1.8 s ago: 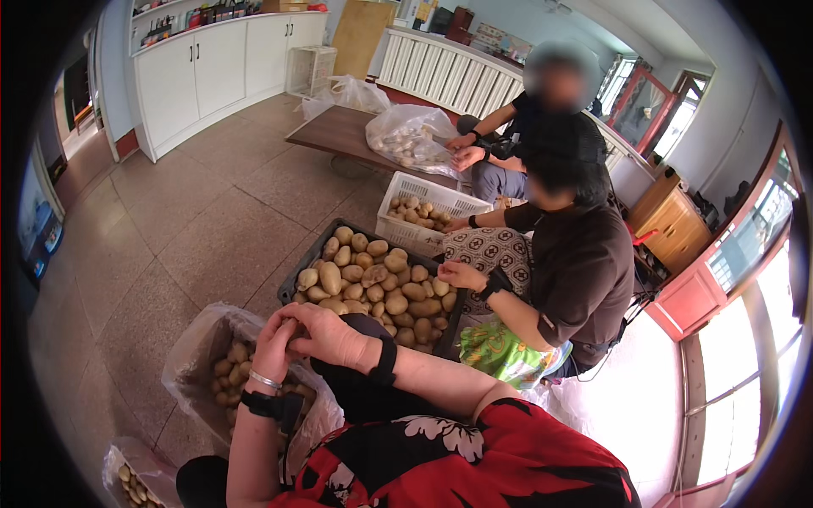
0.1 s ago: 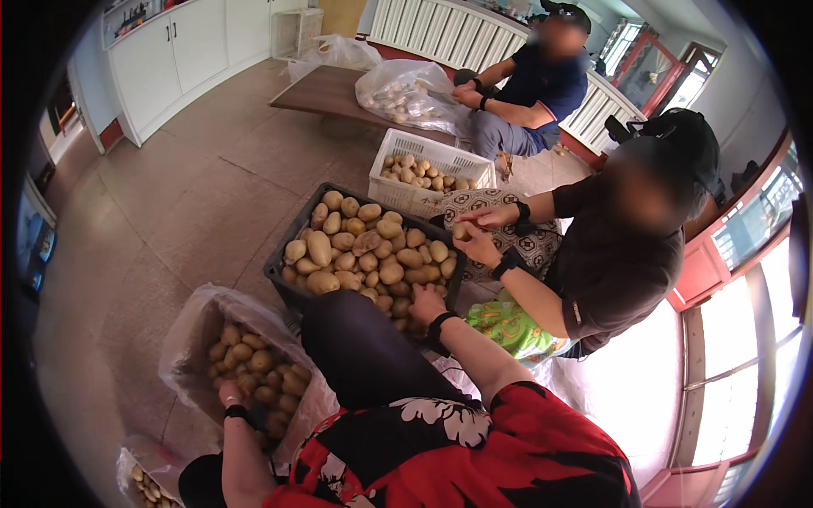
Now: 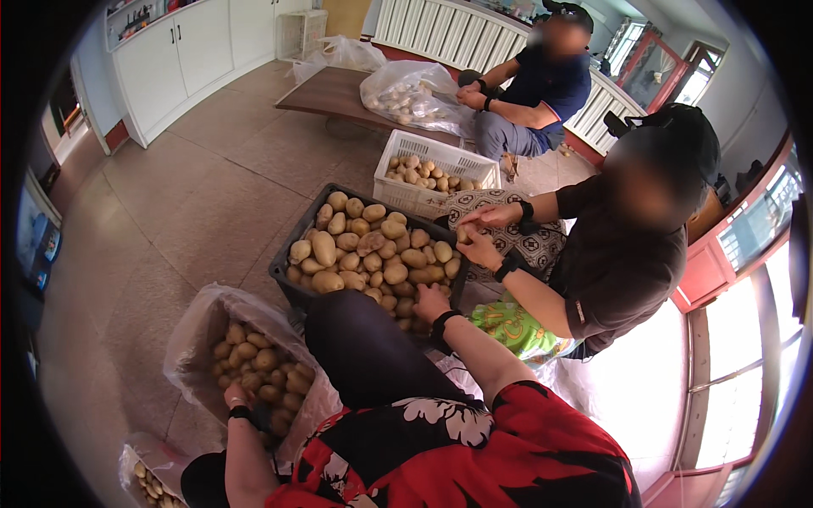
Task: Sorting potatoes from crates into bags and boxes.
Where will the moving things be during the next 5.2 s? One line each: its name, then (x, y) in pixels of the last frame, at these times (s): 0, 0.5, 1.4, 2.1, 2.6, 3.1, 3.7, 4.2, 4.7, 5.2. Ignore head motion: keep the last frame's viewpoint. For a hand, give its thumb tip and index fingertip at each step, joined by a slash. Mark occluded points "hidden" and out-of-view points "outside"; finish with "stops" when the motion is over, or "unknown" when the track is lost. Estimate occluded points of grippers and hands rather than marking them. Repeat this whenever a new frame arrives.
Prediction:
oblong yellow-brown potato: hidden hidden (410, 308) (371, 289) (270, 380) hidden hidden hidden hidden hidden
left hand: (248, 396)/(245, 396) (258, 400)/(255, 401) (261, 397)/(255, 396) (259, 349)/(260, 343) (263, 357)/(275, 356) (252, 395)/(249, 397) (239, 402)/(222, 400) (242, 397)/(232, 392) (236, 399)/(227, 402) (249, 399)/(239, 385)
right hand: (417, 307)/(421, 287) (415, 312)/(416, 299) (409, 317)/(411, 297) (390, 280)/(374, 258) (279, 374)/(272, 358) (299, 412)/(294, 399) (299, 421)/(292, 405) (300, 420)/(295, 406) stops

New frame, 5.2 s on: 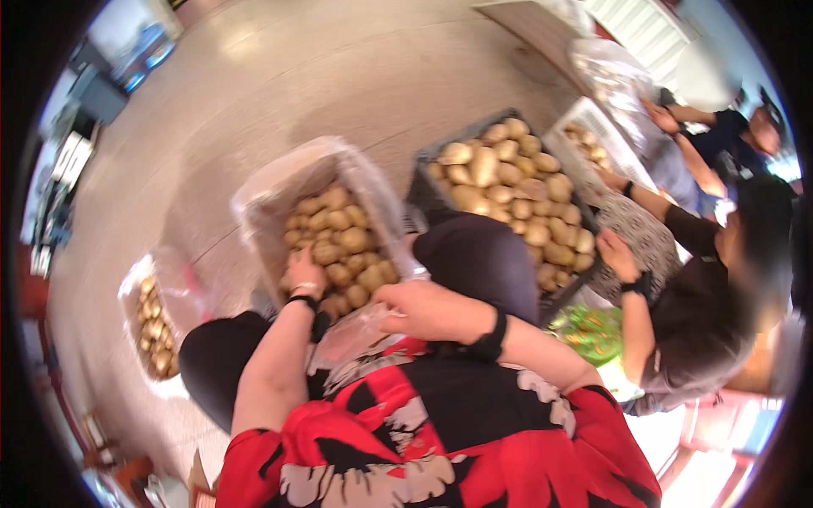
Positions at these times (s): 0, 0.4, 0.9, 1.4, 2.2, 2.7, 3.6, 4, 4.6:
round yellow-brown potato: hidden hidden hidden hidden hidden hidden (500, 220) (361, 219) hidden
left hand: (312, 266)/(309, 247) (307, 262)/(300, 245) (306, 250)/(290, 240) (304, 252)/(289, 247) (305, 251)/(290, 245) (313, 248)/(302, 241) (382, 185)/(400, 184) (352, 194)/(372, 200) (285, 254)/(278, 244)
right hand: (384, 323)/(385, 304) (381, 322)/(385, 303) (441, 254)/(431, 232) (521, 275)/(533, 264) (513, 281)/(524, 271) (526, 271)/(538, 257) (488, 250)/(509, 197) (442, 230)/(451, 193) (518, 293)/(529, 277)

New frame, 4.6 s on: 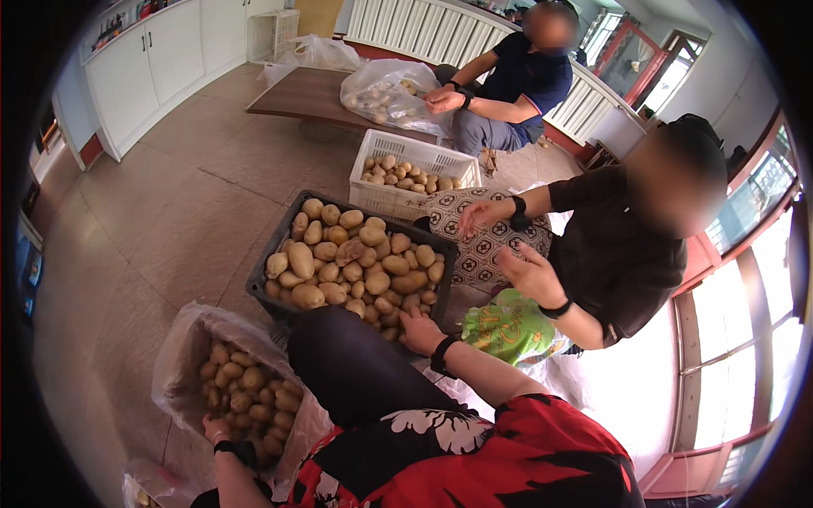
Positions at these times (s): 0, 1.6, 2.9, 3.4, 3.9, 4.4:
yellow-brown potato: hidden hidden (242, 404) (248, 407) (260, 408) hidden
left hand: (219, 419)/(209, 414) (229, 405)/(226, 405) (231, 387)/(239, 386) (245, 398)/(245, 394) (250, 396)/(255, 394) (263, 420)/(256, 413)
right hand: (405, 337)/(404, 318) (396, 335)/(403, 320) (333, 304)/(333, 282) (384, 348)/(391, 343) (384, 356)/(390, 345) (394, 344)/(396, 343)

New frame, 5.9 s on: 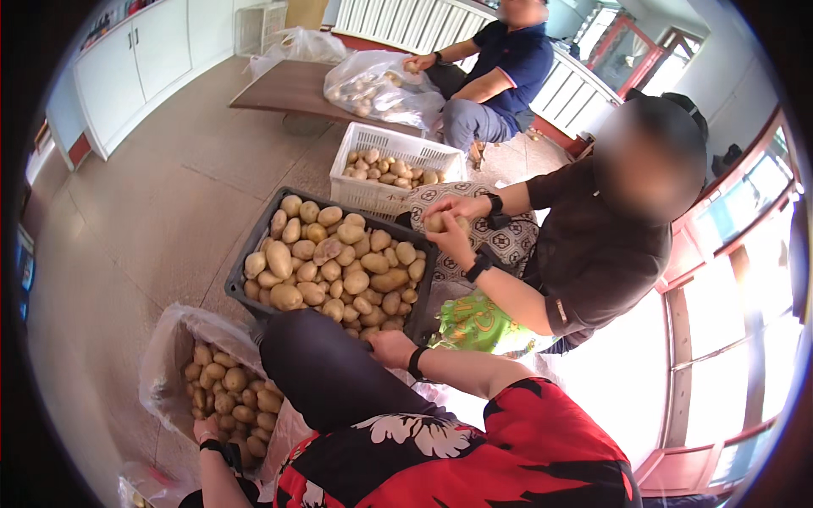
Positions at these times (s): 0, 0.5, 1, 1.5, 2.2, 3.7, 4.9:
left hand: (212, 417)/(204, 418) (224, 415)/(220, 415) (226, 417)/(222, 416) (231, 411)/(226, 410) (237, 406)/(232, 404) (241, 403)/(233, 399) (222, 360)/(221, 347)
right hand: (370, 353)/(375, 345) (366, 352)/(367, 339) (365, 351)/(369, 340) (359, 349)/(367, 337) (346, 318)/(357, 299) (345, 328)/(363, 307) (310, 282)/(296, 279)

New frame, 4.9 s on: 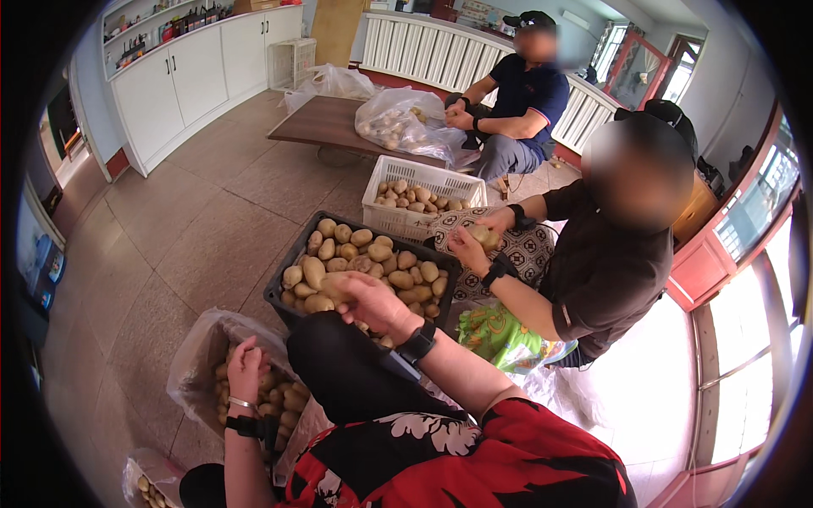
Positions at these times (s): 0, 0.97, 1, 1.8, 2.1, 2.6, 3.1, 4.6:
oblong yellow-brown potato: (339, 287) (234, 412) (233, 412) hidden hidden hidden hidden hidden
yellow-brown potato: hidden hidden hidden hidden hidden hidden (369, 301) (227, 415)
left hand: (256, 352)/(256, 342) (225, 400)/(227, 401) (224, 402)/(226, 403) (209, 411)/(216, 410) (214, 413)/(219, 411) (208, 409)/(214, 409) (220, 381)/(224, 381) (220, 414)/(221, 414)
right hand: (341, 281)/(330, 281) (388, 318)/(397, 302) (395, 322)/(403, 303) (404, 322)/(413, 304) (404, 322)/(412, 305) (397, 329)/(401, 315) (363, 316)/(363, 293) (398, 340)/(402, 326)

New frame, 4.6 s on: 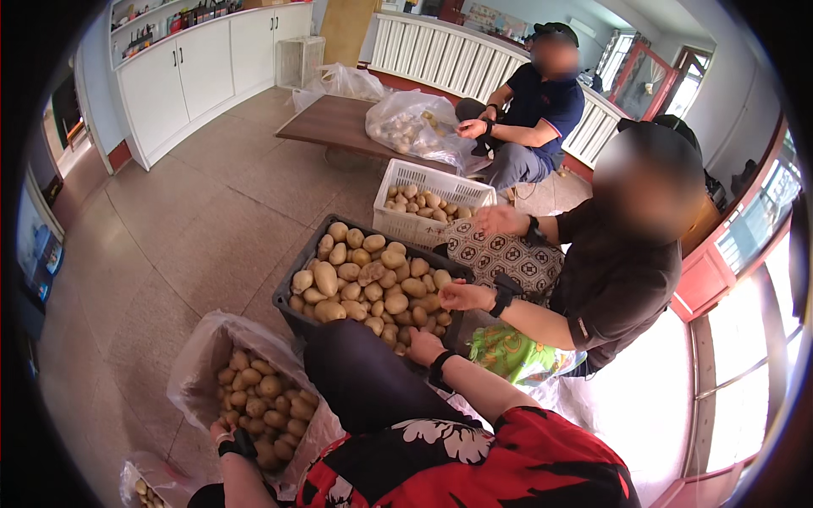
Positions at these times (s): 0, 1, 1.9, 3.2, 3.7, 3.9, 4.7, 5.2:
oval yellow-brown potato: hidden hidden hidden (257, 372) (233, 405) (228, 414) hidden hidden
left hand: (221, 418)/(222, 418) (224, 413)/(229, 414) (232, 411)/(236, 411) (227, 357)/(250, 346) (223, 397)/(228, 395) (219, 410)/(221, 408) (220, 417)/(224, 418) (229, 402)/(235, 403)
right hand: (408, 348)/(412, 334) (396, 337)/(398, 330) (401, 333)/(403, 331) (272, 381)/(262, 368) (367, 308)/(369, 295) (405, 332)/(406, 310) (417, 327)/(418, 312) (418, 342)/(417, 335)

